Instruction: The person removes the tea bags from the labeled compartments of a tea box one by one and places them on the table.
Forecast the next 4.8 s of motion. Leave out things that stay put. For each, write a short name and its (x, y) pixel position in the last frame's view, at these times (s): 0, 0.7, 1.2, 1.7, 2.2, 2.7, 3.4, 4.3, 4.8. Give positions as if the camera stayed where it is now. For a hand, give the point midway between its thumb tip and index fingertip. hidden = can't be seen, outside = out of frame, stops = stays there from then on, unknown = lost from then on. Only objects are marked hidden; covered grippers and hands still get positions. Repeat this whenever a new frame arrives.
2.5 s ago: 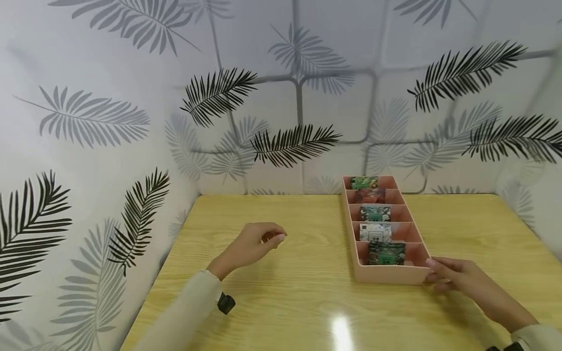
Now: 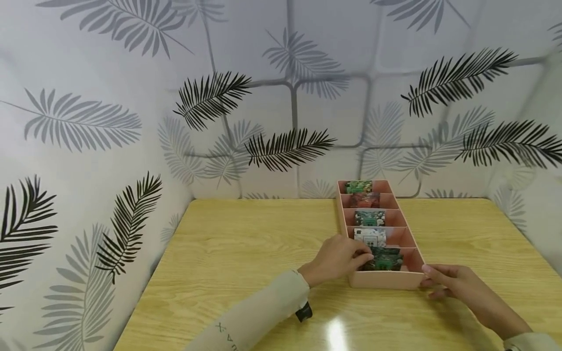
dark green tea bag: (385, 263) (379, 255) (370, 246) (348, 245) (318, 238) (292, 231) (266, 223) (251, 217) (240, 220)
left hand: (366, 250) (360, 236) (349, 230) (329, 226) (302, 220) (279, 214) (257, 207) (245, 200) (237, 203)

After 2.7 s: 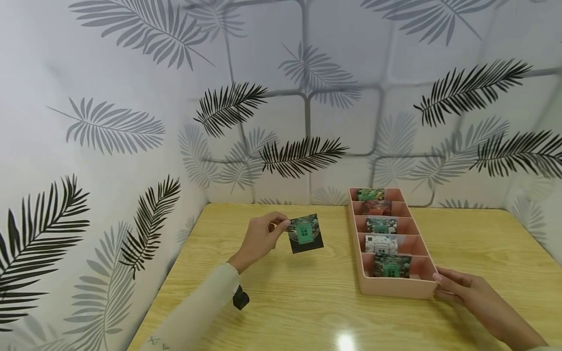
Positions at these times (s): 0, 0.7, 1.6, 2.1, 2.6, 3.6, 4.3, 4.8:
dark green tea bag: (305, 233) (279, 225) (265, 219) (254, 222) (246, 222) (247, 227) stops
left hand: (291, 218) (269, 210) (258, 205) (250, 207) (245, 208) (242, 209) (255, 203) (279, 203)

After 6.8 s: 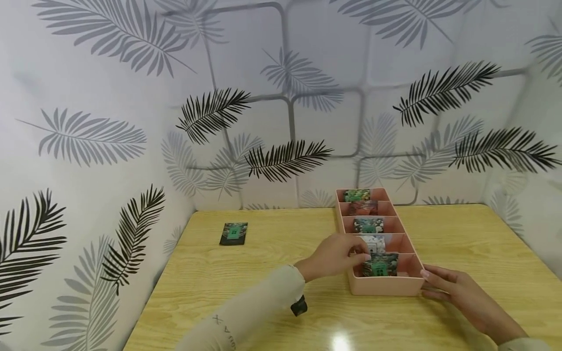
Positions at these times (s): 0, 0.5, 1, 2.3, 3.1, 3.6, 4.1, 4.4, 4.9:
dark green tea bag: (380, 266) (380, 266) (380, 266) (384, 270) (382, 264) (377, 253) (365, 245) (355, 244) (340, 240)
left hand: (364, 250) (364, 253) (363, 255) (365, 259) (362, 247) (357, 234) (345, 227) (337, 226) (323, 221)

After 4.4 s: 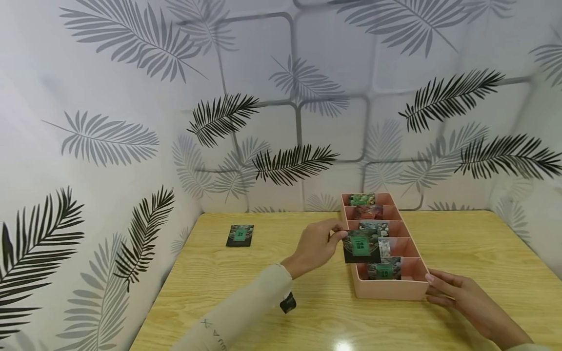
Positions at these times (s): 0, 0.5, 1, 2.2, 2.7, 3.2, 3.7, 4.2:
dark green tea bag: (361, 247) (346, 242) (331, 239) (303, 235) (293, 232) (284, 229) (277, 232) (269, 230)
left hand: (343, 228) (329, 224) (317, 221) (293, 218) (285, 217) (277, 216) (272, 218) (266, 217)

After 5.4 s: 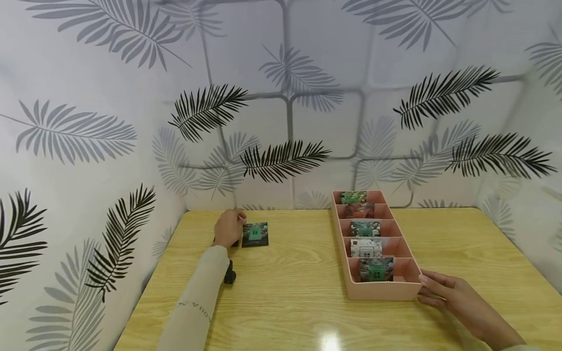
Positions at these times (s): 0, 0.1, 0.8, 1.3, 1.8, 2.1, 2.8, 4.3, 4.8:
left hand: (251, 215) (251, 214) (262, 214) (280, 218) (300, 227) (312, 230) (344, 243) (360, 259) (364, 260)

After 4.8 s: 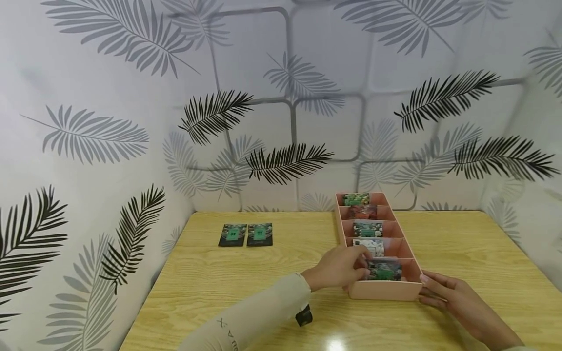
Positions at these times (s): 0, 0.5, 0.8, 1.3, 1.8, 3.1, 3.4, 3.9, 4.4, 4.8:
dark green tea bag: (384, 272) (384, 274) (384, 273) (385, 269) (380, 258) (340, 238) (326, 230) (309, 227) (299, 227) (293, 229)
left hand: (366, 259) (365, 267) (366, 265) (365, 252) (359, 240) (321, 223) (310, 217) (296, 213) (288, 213) (284, 215)

